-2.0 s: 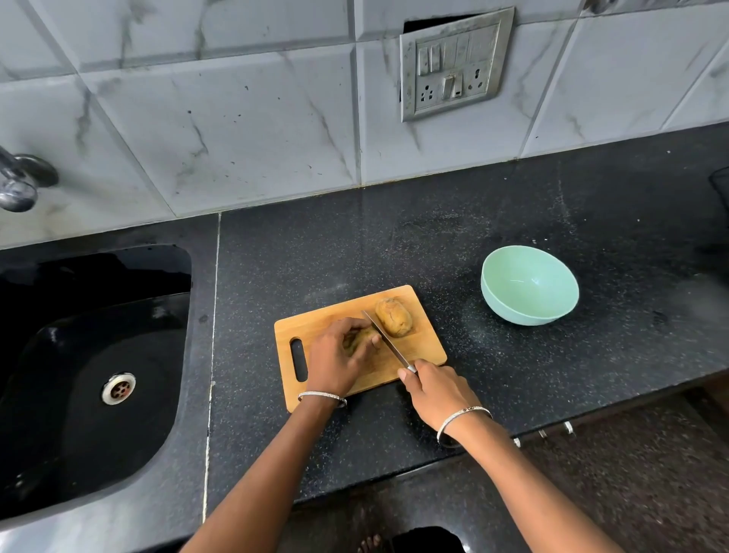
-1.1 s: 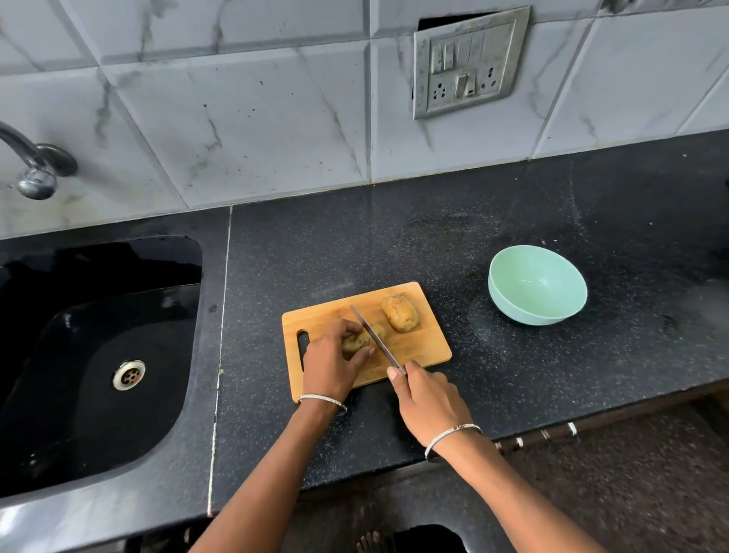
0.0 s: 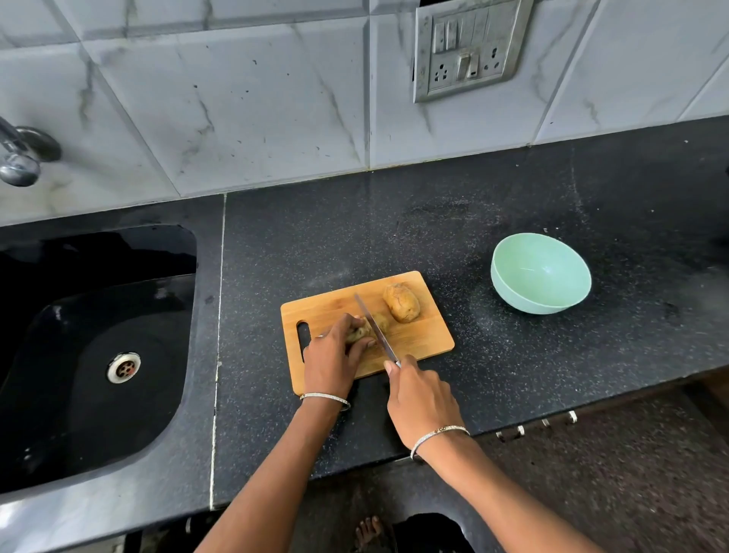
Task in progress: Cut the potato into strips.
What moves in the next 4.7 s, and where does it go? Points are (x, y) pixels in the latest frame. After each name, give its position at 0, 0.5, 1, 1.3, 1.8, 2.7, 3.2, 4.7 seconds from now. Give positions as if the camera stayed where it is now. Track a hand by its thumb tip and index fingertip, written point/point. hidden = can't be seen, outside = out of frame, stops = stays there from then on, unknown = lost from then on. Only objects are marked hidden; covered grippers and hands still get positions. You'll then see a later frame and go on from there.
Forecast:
kitchen knife: (382, 335) (377, 341) (373, 345) (374, 346) (374, 345) (383, 364) (430, 355) (376, 348)
left hand: (372, 337)/(359, 325) (363, 345)/(358, 328) (364, 347)/(357, 331) (363, 345)/(357, 330) (366, 353)/(356, 319) (382, 326)/(370, 310) (361, 307)/(361, 307) (363, 348)/(354, 333)
right hand: (390, 360)/(399, 371) (386, 365)/(398, 375) (380, 372)/(391, 375) (384, 366)/(395, 375) (382, 366)/(393, 373) (392, 385)/(404, 392) (440, 374)/(454, 400) (391, 371)/(400, 385)

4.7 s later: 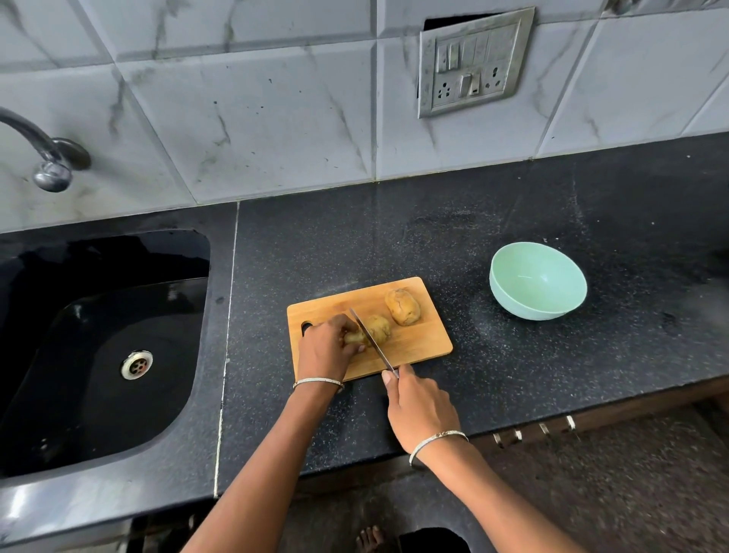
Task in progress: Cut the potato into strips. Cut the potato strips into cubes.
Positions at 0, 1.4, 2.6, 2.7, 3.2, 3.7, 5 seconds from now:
kitchen knife: (376, 347) (373, 359) (373, 358) (377, 366) (438, 371) (411, 351) (370, 351)
left hand: (364, 347)/(356, 333) (357, 345)/(353, 333) (380, 345)/(362, 319) (381, 344)/(363, 321) (378, 357)/(361, 320) (377, 346)/(360, 319) (360, 349)/(353, 330)
right hand: (389, 368)/(398, 383) (383, 384)/(393, 393) (380, 382)/(392, 390) (386, 391)/(397, 398) (458, 387)/(470, 420) (421, 372)/(433, 386) (378, 373)/(387, 384)

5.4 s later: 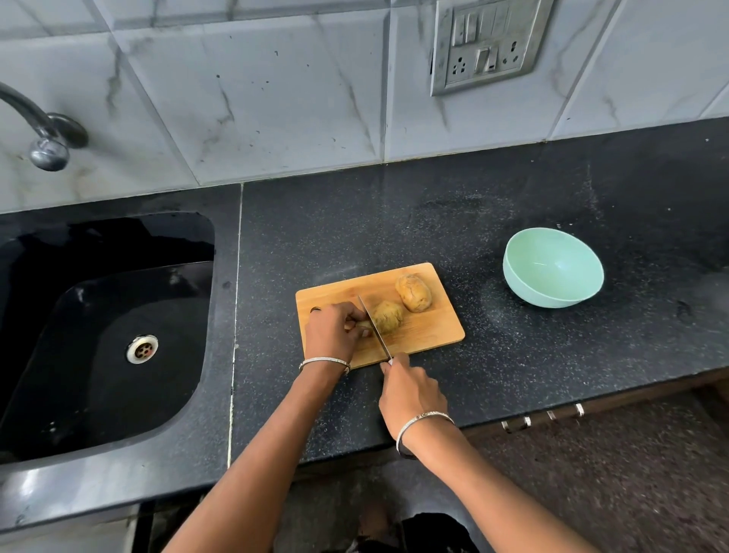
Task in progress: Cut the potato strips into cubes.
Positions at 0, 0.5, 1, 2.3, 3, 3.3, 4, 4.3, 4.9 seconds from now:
kitchen knife: (378, 334) (374, 327) (376, 331) (415, 345) (378, 346) (378, 342) (373, 336) (372, 335) (392, 365)
left hand: (365, 333)/(365, 321) (367, 332)/(364, 321) (363, 333)/(379, 321) (357, 338)/(357, 312) (364, 335)/(359, 325) (363, 334)/(362, 322) (359, 332)/(359, 322) stops
right hand: (388, 359)/(395, 364) (382, 354)/(391, 359) (381, 360)/(392, 359) (428, 372)/(437, 392) (387, 369)/(400, 376) (387, 365)/(400, 371) (382, 361)/(390, 366) (380, 365)/(388, 367) (405, 388)/(414, 402)

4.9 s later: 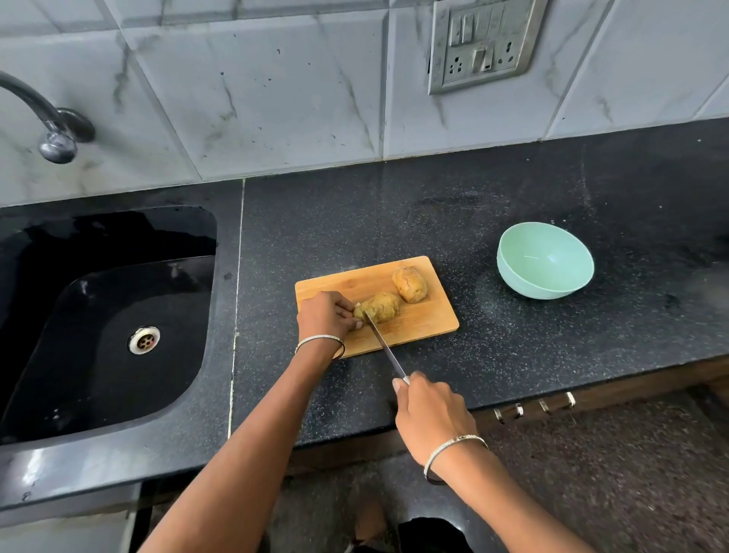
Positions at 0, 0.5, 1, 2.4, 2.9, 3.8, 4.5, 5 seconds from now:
kitchen knife: (387, 350) (372, 332) (365, 324) (369, 336) (369, 325) (354, 336) (364, 332) (364, 328)
left hand: (360, 327)/(354, 314) (354, 322)/(355, 313) (354, 321)/(357, 315) (348, 319)/(354, 316) (343, 317)/(342, 312) (341, 325)/(340, 317) (331, 322)/(330, 319) (333, 322)/(332, 317)
right hand: (399, 372)/(408, 386) (380, 354)/(390, 363) (373, 355)/(385, 354) (372, 355)/(379, 376) (377, 348)/(380, 362) (360, 359)/(370, 367) (372, 351)/(380, 366) (370, 348)/(380, 364)

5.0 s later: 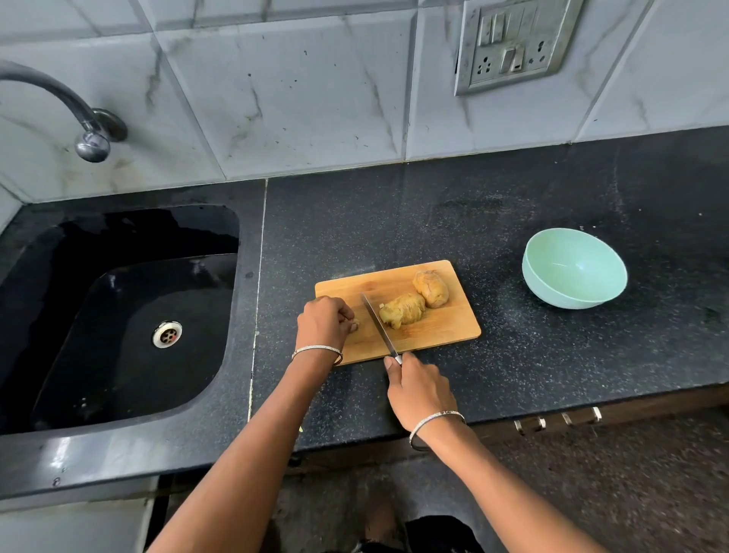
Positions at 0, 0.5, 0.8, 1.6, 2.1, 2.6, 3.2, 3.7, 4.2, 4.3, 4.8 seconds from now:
kitchen knife: (384, 332) (371, 340) (371, 341) (380, 339) (377, 330) (375, 332) (397, 320) (418, 318) stops
left hand: (353, 324)/(352, 320) (352, 332)/(350, 322) (356, 327)/(353, 319) (345, 322)/(349, 320) (343, 318)/(348, 321) (355, 310)/(347, 309) (352, 311)/(350, 308) (399, 324)/(392, 309) (396, 326)/(391, 311) (405, 327)/(392, 309) (401, 322)/(394, 311)
right hand: (390, 353)/(399, 369) (379, 360)/(389, 375) (378, 362)/(386, 376) (391, 362)/(402, 372) (382, 353)/(388, 373) (382, 355)/(390, 374) (402, 341)/(404, 365) (423, 342)/(424, 365) (424, 346)/(428, 367) stops

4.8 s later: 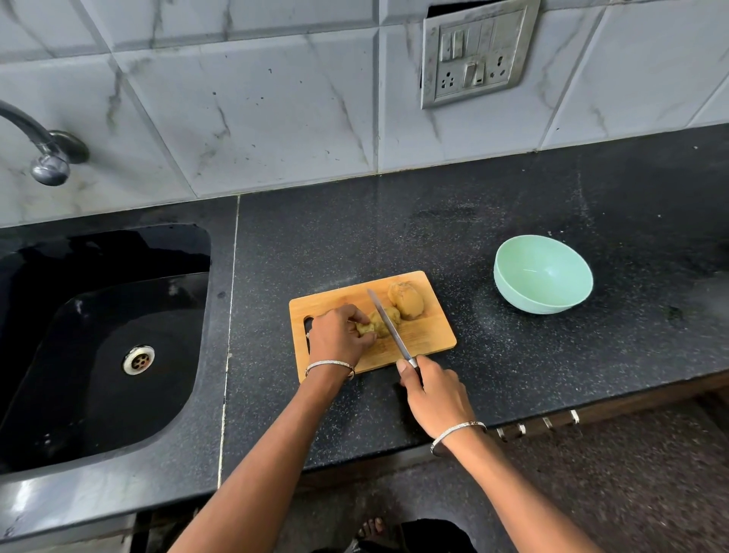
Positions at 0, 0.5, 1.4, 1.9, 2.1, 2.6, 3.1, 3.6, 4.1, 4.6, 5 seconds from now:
kitchen knife: (395, 333) (387, 341) (379, 344) (380, 339) (378, 346) (373, 344) (370, 353) (373, 345) (364, 347) stops
left hand: (376, 336)/(369, 326) (373, 335)/(364, 327) (369, 340)/(356, 315) (362, 350)/(348, 324) (360, 350)/(349, 317) (357, 349)/(345, 317) (355, 351)/(351, 319) (356, 349)/(346, 321) (353, 347)/(344, 328) stops
right hand: (402, 359)/(408, 380) (396, 367)/(407, 386) (387, 369)/(397, 384) (386, 363)/(395, 379) (386, 369)/(395, 384) (381, 368)/(391, 381) (376, 376)/(386, 395) (375, 367)/(383, 386) (369, 369)/(379, 389) (368, 370)/(380, 389) (367, 370)/(377, 380)

